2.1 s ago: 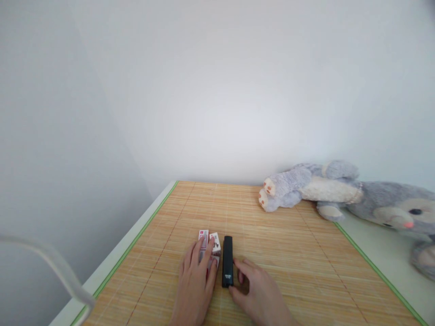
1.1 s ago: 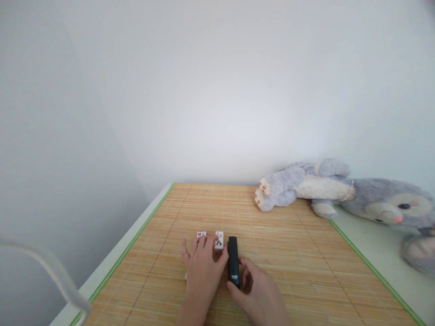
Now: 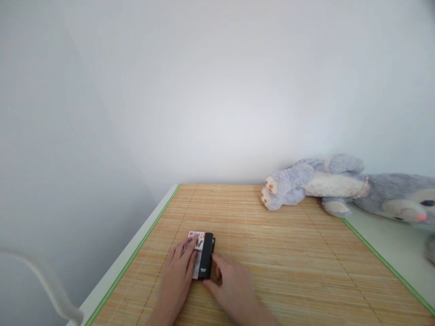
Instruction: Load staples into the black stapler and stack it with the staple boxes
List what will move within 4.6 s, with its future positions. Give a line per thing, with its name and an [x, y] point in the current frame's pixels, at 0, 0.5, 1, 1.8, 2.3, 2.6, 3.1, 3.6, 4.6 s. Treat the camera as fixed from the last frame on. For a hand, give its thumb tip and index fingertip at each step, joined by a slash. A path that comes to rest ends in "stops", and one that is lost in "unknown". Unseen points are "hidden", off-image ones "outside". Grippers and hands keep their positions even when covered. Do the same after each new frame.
red and white staple box with sliding tray: [196, 266] [191, 263] stops
red and white staple box: [191, 236] [186, 235] [184, 235] [185, 235] [183, 239] stops
left hand: [193, 254]/[198, 236] [188, 253]/[191, 237] [187, 254]/[189, 237] [187, 254]/[189, 237] [249, 280]/[257, 260] [251, 270]/[251, 245] [253, 271]/[252, 245] [256, 274]/[252, 245] [255, 275]/[251, 246]
right hand: [209, 283]/[209, 265] [203, 279]/[202, 256] [202, 279]/[203, 255] [203, 280]/[204, 254] [271, 276]/[268, 248] [274, 275]/[273, 249] unknown

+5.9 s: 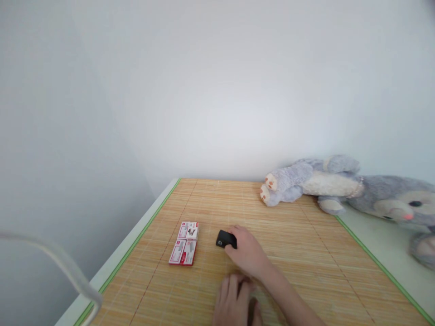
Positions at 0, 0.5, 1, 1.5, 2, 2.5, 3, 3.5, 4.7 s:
black stapler: [228, 240] [250, 243] [267, 246] [268, 246] [268, 246] [268, 246] [268, 246] [268, 246] [261, 253]
red and white staple box with sliding tray: [189, 253] [189, 253] [189, 253] [198, 256] [264, 279] [266, 274] [257, 275] [268, 276] [264, 278]
left hand: [247, 299]/[250, 285] [251, 280]/[248, 253] [248, 277]/[247, 248] [198, 265]/[202, 250] [258, 293]/[261, 261] [247, 285]/[250, 269] [248, 288]/[251, 270] [253, 291]/[256, 271] [246, 265]/[246, 251]
right hand: [232, 246]/[227, 240] [246, 249]/[242, 238] [293, 241]/[288, 235] [303, 264]/[297, 257] [269, 271]/[273, 288] [271, 270]/[269, 272] [264, 271]/[261, 274] [280, 288]/[273, 273] [254, 254]/[250, 251]

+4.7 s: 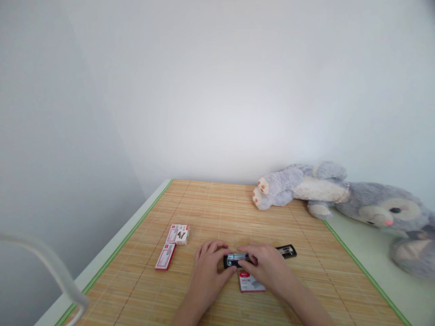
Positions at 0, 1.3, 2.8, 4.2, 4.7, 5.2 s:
red and white staple box with sliding tray: [251, 283] [251, 283] [243, 266] hidden hidden hidden
red and white staple box: [165, 256] [165, 256] [165, 256] [244, 267] stops
red and white staple box: [173, 234] [173, 234] [173, 234] [173, 234] [173, 233] [208, 251]
left hand: [235, 270]/[236, 255] [235, 270]/[236, 256] [242, 287]/[244, 258] [249, 291]/[250, 255] [175, 235]/[180, 217] [203, 263]/[206, 237]
right hand: [243, 259]/[240, 256] [248, 263]/[243, 256] [256, 254]/[251, 254] [257, 254]/[253, 249] [256, 255]/[254, 252] [255, 255]/[253, 253]

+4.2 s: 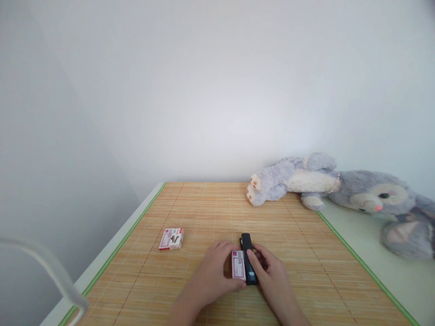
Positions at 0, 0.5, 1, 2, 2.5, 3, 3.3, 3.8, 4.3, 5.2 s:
black stapler: [248, 259] [249, 259] [248, 259] [249, 259] [250, 258] [257, 259] [296, 254] [318, 254] [321, 253] [317, 252]
red and white staple box: [165, 239] [166, 238] [201, 253] [238, 264] [240, 267] [248, 265] [288, 258] [311, 262] stops
small white box with staple remover picture: [175, 238] [175, 238] [175, 238] [202, 234] [237, 241] [243, 242] [280, 238] [295, 238] [298, 237] [294, 238]
left hand: [244, 289]/[244, 252] [168, 239]/[173, 221] [196, 266]/[198, 239] [202, 231]/[203, 226] [229, 236]/[232, 230] [246, 255]/[238, 239] [285, 251]/[273, 234] [297, 265]/[288, 235] [305, 273]/[300, 240] [232, 268]/[227, 239]
right hand: [251, 251]/[248, 247] [249, 252]/[249, 249] [249, 252]/[248, 250] [247, 289]/[253, 245] [244, 284]/[247, 250] [256, 281]/[249, 246] [295, 274]/[287, 246] [321, 281]/[306, 250] [320, 277]/[306, 252] [247, 270]/[250, 244]

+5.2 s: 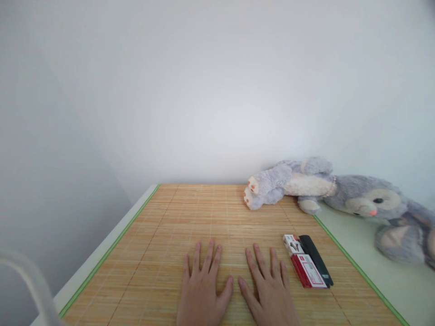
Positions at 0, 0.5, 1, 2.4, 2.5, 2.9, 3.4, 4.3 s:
black stapler: [315, 260] [315, 260] [315, 260] [315, 260] [315, 260] [315, 260] [319, 263] [270, 279]
red and white staple box: [311, 270] [311, 270] [311, 270] [311, 270] [311, 270] [311, 270] [314, 272] [243, 286]
small white box with staple remover picture: [292, 244] [292, 244] [292, 244] [292, 244] [292, 244] [292, 244] [296, 246] [242, 255]
left hand: [229, 279]/[224, 247] [235, 278]/[224, 247] [233, 276]/[222, 247] [233, 276]/[223, 247] [232, 277]/[223, 247] [244, 280]/[237, 252] [320, 274]/[290, 238] [243, 301]/[233, 253]
right hand: [245, 280]/[248, 252] [247, 279]/[249, 251] [242, 279]/[249, 251] [243, 278]/[250, 250] [244, 278]/[250, 250] [255, 281]/[253, 254] [330, 258]/[318, 246] [266, 267]/[263, 255]

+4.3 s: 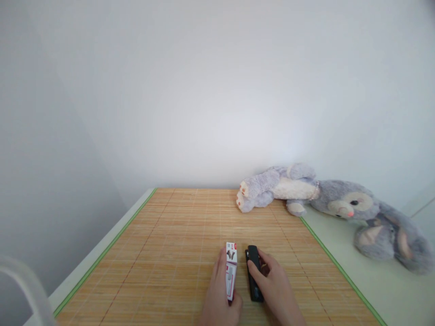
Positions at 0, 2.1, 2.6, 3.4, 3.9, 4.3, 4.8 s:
black stapler: [255, 273] [228, 262] [246, 263] stops
red and white staple box with sliding tray: hidden [228, 304] [228, 304] [229, 296] [227, 295] [227, 295] [215, 301]
red and white staple box: [230, 280] [206, 240] stops
small white box with staple remover picture: [231, 253] [228, 237] stops
right hand: [251, 261]/[250, 252] [230, 267]/[226, 267] [271, 257]/[269, 260] [237, 289]/[241, 301] [234, 268]/[232, 265] [222, 264]/[221, 265] [228, 303]/[221, 305]

